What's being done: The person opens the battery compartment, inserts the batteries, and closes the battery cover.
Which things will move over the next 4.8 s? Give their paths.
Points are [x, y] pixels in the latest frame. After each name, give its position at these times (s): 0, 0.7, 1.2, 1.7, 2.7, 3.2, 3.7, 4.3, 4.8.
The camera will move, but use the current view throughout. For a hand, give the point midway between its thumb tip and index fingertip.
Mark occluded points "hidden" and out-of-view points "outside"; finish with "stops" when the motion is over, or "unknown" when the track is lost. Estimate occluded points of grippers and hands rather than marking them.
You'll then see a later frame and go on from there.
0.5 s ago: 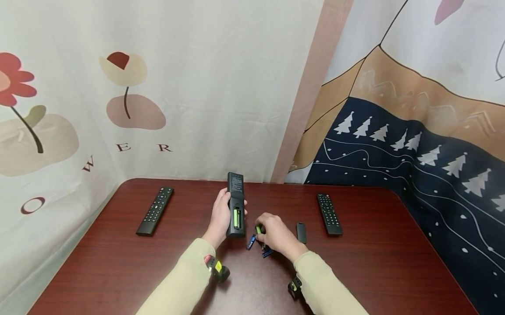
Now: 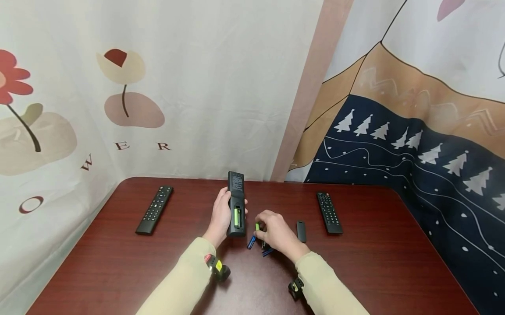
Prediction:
green battery: [257, 227] [255, 225] [253, 223] [252, 223] [247, 221] [245, 220] stops
right hand: [248, 229] [246, 227] [243, 226] [242, 225] [237, 224] stops

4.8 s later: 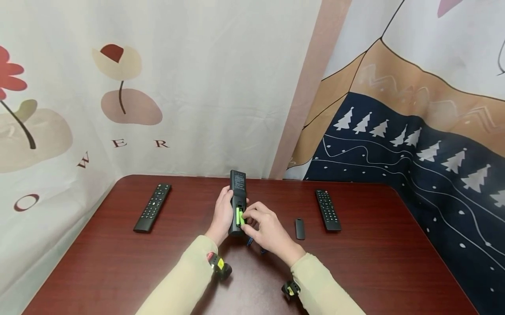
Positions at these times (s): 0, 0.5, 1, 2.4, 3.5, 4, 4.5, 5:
right hand: [234, 224] [235, 223] [238, 223] [240, 225] [241, 227] [241, 225] [243, 226] [249, 224]

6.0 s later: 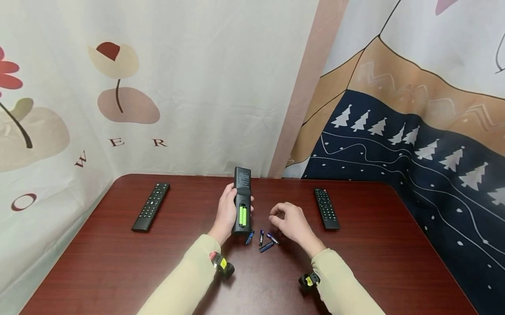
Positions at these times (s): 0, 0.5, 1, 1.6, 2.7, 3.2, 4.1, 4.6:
right hand: [263, 217] [270, 217] [276, 217] [283, 215] [288, 219] [289, 222] [288, 221] [282, 218]

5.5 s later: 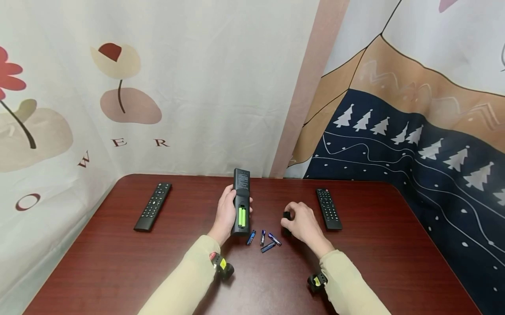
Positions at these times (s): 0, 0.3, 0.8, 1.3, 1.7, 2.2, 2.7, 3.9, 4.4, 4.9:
black battery cover: [286, 222] [285, 221] [283, 221] [280, 221] [278, 221] [275, 221] [272, 219] [260, 218] [257, 217] [253, 216]
right hand: [278, 217] [276, 217] [273, 217] [271, 216] [269, 215] [266, 215] [263, 213] [250, 211] [248, 210] [244, 210]

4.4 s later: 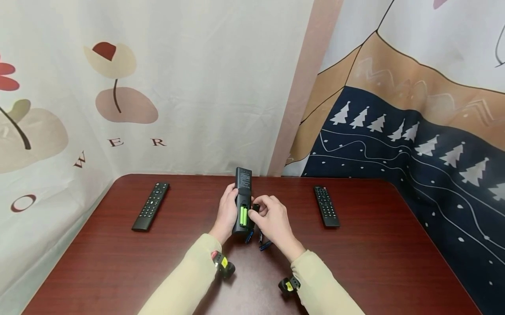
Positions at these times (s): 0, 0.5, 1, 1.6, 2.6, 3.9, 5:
black battery cover: [254, 215] [250, 214] [248, 214] [246, 214] [245, 213] [244, 213] [241, 214]
right hand: [245, 208] [242, 208] [240, 208] stops

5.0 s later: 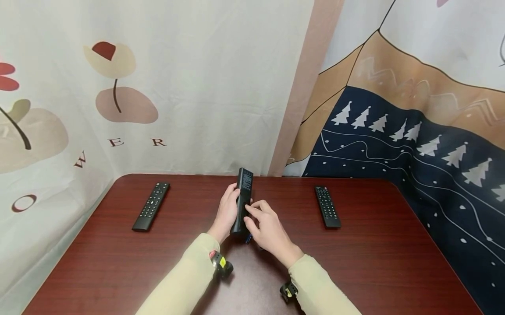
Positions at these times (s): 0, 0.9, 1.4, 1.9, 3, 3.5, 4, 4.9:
black remote control with white buttons: [242, 201] [240, 199] [236, 199] [228, 200] [212, 201] [205, 202] [198, 203] [194, 207]
left hand: [233, 185] [233, 183] [229, 184] [225, 187] [206, 189] [200, 190] [194, 191] [191, 196]
right hand: [238, 211] [237, 213] [243, 212] [253, 212] [264, 211] [273, 209] [282, 208] [299, 203]

